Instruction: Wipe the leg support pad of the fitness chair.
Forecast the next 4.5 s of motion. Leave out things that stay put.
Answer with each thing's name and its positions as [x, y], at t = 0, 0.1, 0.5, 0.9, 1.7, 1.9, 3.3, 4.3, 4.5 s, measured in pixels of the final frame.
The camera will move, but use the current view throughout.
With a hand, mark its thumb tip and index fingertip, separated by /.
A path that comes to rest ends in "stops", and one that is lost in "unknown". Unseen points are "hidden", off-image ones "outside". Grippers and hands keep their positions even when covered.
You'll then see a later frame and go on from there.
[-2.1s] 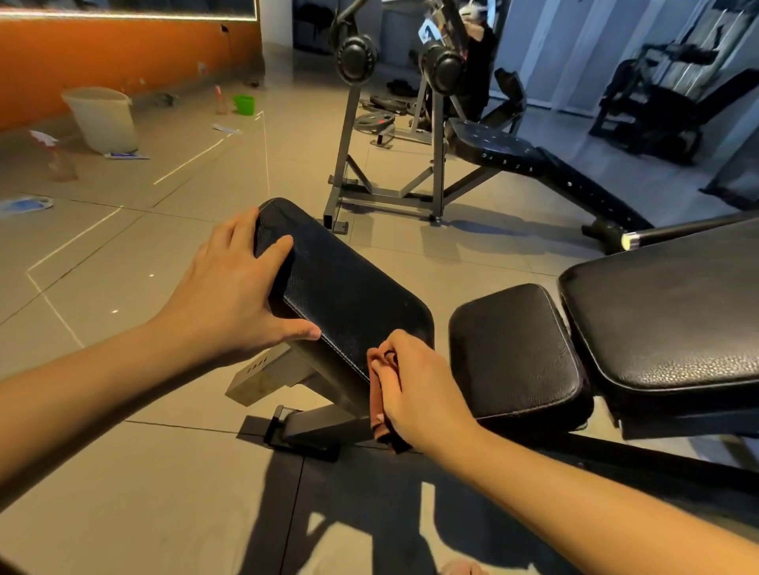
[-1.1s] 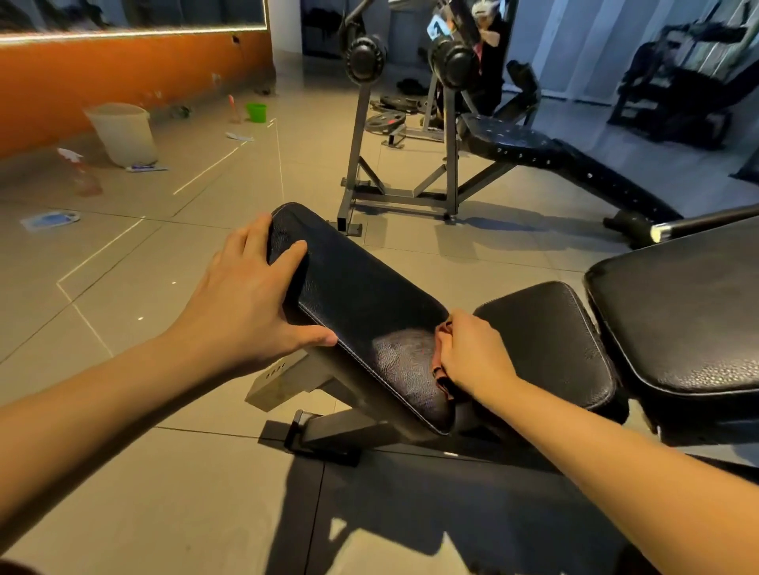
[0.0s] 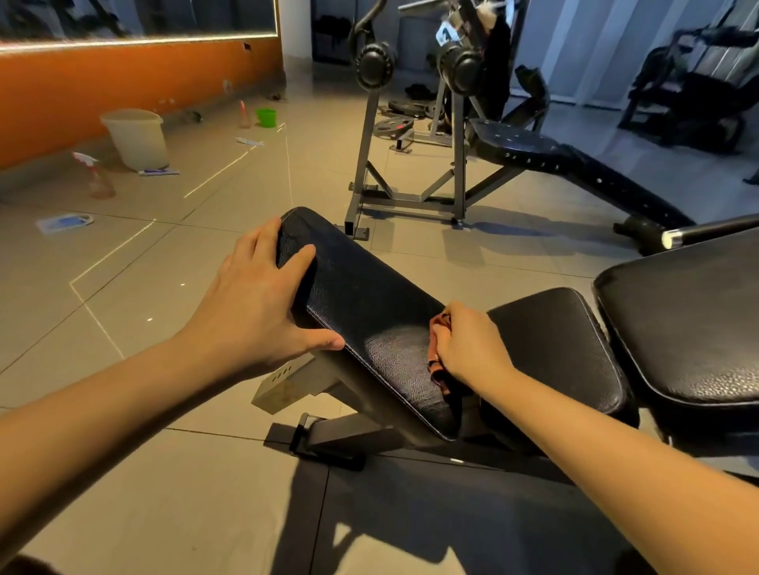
reddish-brown cleaning cloth: [438, 353] [418, 345] [423, 346] [448, 313] [397, 324] [374, 336] [427, 358] [434, 325] [416, 372]
right hand: [435, 320]/[434, 321] [419, 324]/[416, 324] [423, 325]/[425, 329] [456, 280]/[461, 277] [388, 309]/[399, 309] [362, 330]/[373, 332] [426, 354]/[435, 358] [443, 309]/[449, 321] [414, 348]/[422, 362]

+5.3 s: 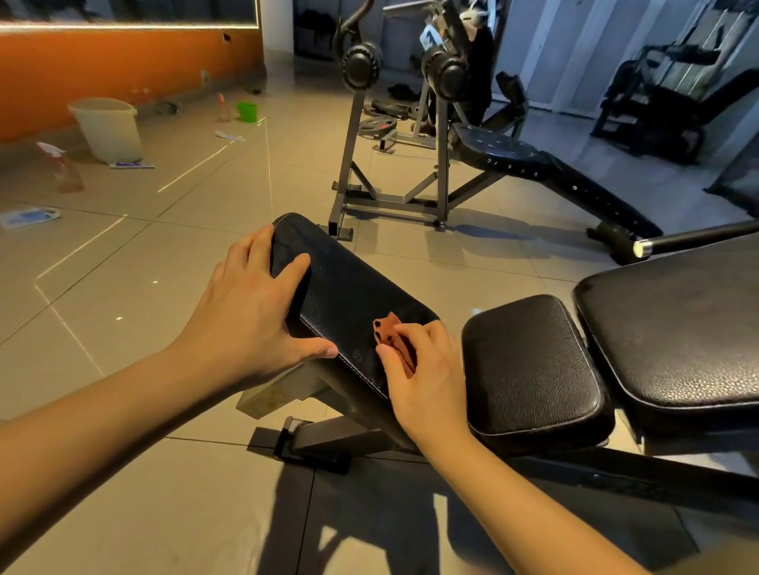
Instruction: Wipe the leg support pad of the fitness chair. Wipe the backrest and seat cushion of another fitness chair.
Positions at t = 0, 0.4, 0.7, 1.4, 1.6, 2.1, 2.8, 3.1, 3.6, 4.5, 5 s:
reddish-brown cleaning cloth: [393, 339] [406, 310] [378, 316] [404, 313] [429, 326] [395, 382] [414, 372] [403, 351] [376, 322] [377, 389] [252, 292]
left hand: [343, 340]/[308, 250] [343, 340]/[308, 248] [349, 339]/[310, 247] [351, 343]/[312, 250] [351, 340]/[312, 248] [347, 343]/[309, 251] [345, 341]/[311, 249] [337, 342]/[309, 250] [330, 341]/[308, 251] [339, 392]/[341, 368] [239, 265]/[250, 276]
right hand: [385, 343]/[391, 330] [412, 309]/[409, 306] [384, 322]/[381, 314] [410, 301]/[411, 303] [436, 320]/[439, 327] [405, 376]/[405, 367] [416, 372]/[417, 359] [419, 333]/[416, 326] [377, 327]/[370, 317] [418, 326]/[386, 327] [293, 229]/[279, 248]

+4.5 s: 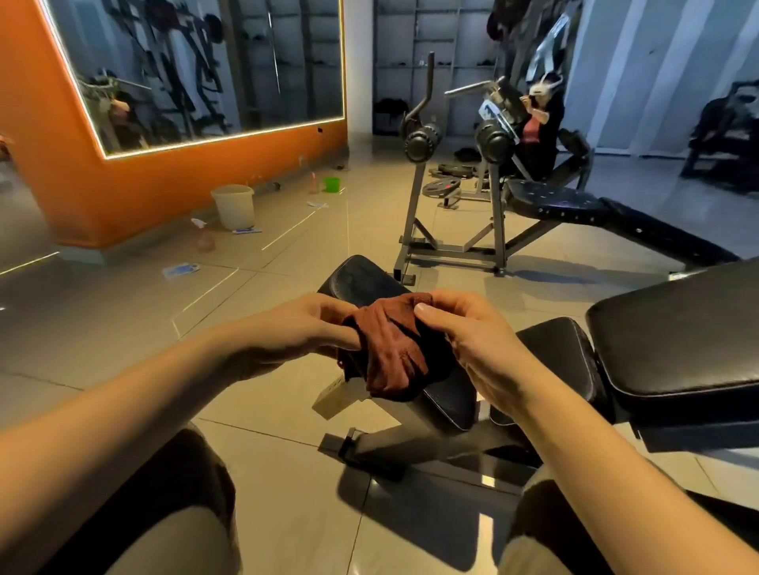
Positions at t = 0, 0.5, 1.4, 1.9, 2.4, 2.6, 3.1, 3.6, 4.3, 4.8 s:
reddish-brown cleaning cloth: [394, 344] [329, 297] [310, 245] [316, 231] [311, 220] [311, 218] [330, 221] [367, 267] [383, 288] [393, 290]
left hand: [371, 338]/[376, 335] [323, 279]/[328, 290] [298, 226]/[318, 234] [300, 222]/[294, 216] [320, 209]/[318, 203] [316, 206]/[320, 203] [328, 210]/[337, 222] [381, 256]/[373, 259] [395, 276]/[399, 279] [405, 285]/[403, 283]
right hand: [417, 307]/[400, 309] [354, 260]/[346, 273] [315, 248]/[336, 243] [319, 248]/[365, 219] [288, 224]/[330, 216] [301, 223]/[314, 227] [317, 230]/[332, 228] [374, 245]/[383, 249] [373, 257]/[378, 264] [372, 253]/[376, 261]

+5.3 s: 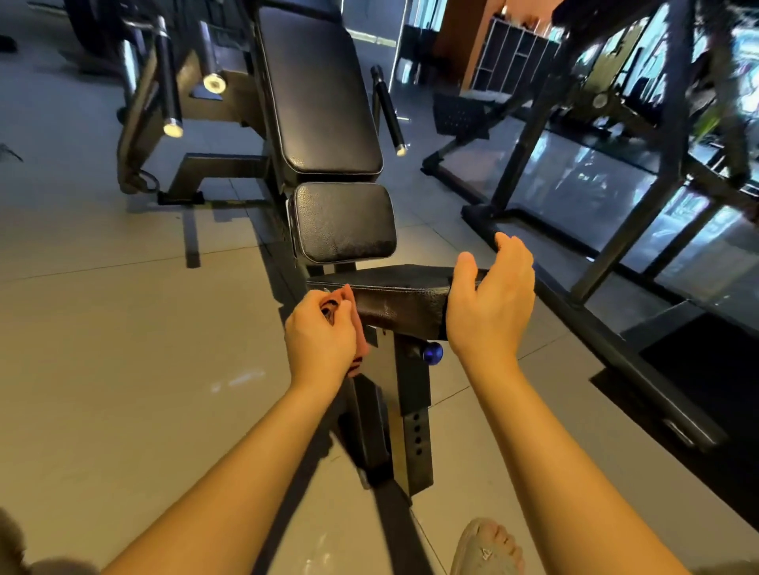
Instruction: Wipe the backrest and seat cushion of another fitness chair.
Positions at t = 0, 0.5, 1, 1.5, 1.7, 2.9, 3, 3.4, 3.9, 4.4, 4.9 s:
reddish-brown cleaning cloth: [351, 326] [355, 327] [375, 323] [373, 316] [369, 322] [403, 322] [367, 330] [370, 306] [375, 302] [344, 309] [345, 324]
left hand: [344, 300]/[342, 299] [348, 298]/[346, 300] [370, 300]/[370, 301] [378, 312]/[377, 316] [367, 301]/[367, 303] [406, 312]/[405, 313] [359, 300]/[360, 305] [375, 301]/[372, 303] [375, 295]/[372, 301] [346, 303]/[344, 312] [338, 288]/[333, 296]
right hand: [469, 253]/[494, 233] [473, 259]/[489, 244] [472, 260]/[485, 247] [474, 262]/[481, 251] stops

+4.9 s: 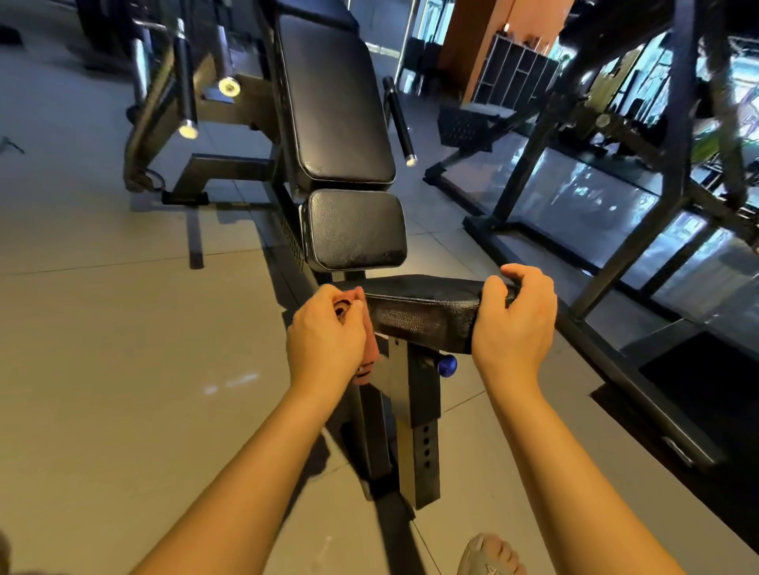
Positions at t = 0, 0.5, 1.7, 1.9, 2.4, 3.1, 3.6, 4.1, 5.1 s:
reddish-brown cleaning cloth: [363, 332] [399, 306] [445, 320] [417, 307] [441, 325] [349, 314] [342, 322] [344, 321] [364, 329]
left hand: [358, 296]/[351, 304] [402, 297]/[398, 284] [447, 294]/[440, 293] [401, 284]/[397, 287] [446, 322]/[441, 318] [333, 291]/[334, 293] [332, 298]/[330, 299] [339, 294]/[332, 297] [369, 305]/[361, 316]
right hand: [496, 279]/[501, 269] [500, 279]/[499, 271] [499, 278]/[496, 279] [496, 279]/[496, 280] [496, 279]/[494, 281] [449, 276]/[471, 269] [458, 280]/[497, 275] [446, 280]/[504, 277] [435, 274]/[497, 283]

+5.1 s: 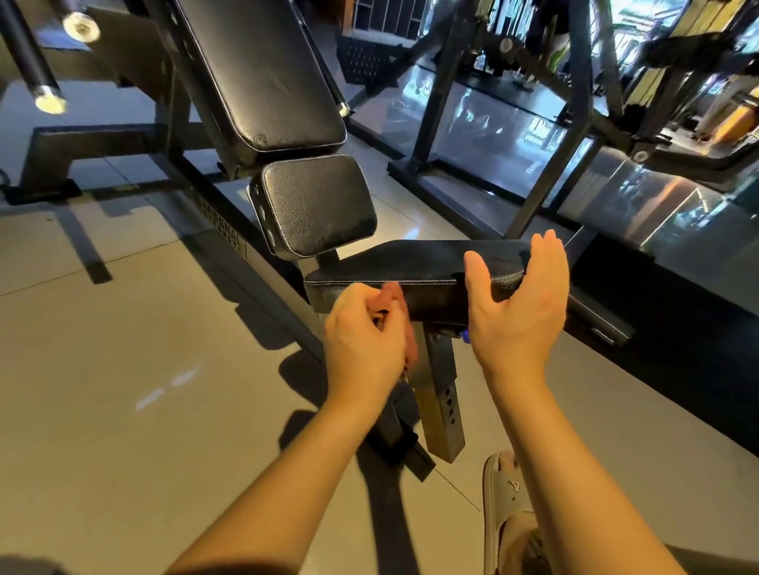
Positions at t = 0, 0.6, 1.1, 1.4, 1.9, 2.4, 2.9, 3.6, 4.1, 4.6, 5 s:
reddish-brown cleaning cloth: [397, 322] [358, 317] [345, 335] [411, 329] [403, 323] [404, 323] [398, 318] [395, 311] [364, 321] [337, 321] [326, 322]
left hand: [394, 295]/[390, 309] [344, 282]/[341, 293] [327, 290]/[329, 297] [414, 305]/[410, 311] [408, 301]/[401, 307] [407, 296]/[402, 304] [396, 290]/[390, 302] [395, 292]/[386, 304] [355, 288]/[350, 301] [326, 283]/[324, 297] [318, 287]/[318, 297]
right hand: [475, 251]/[520, 244] [478, 252]/[524, 241] [478, 255]/[528, 238] [481, 255]/[525, 240] [483, 255]/[524, 239] [483, 255]/[521, 241] [519, 255]/[525, 240] stops

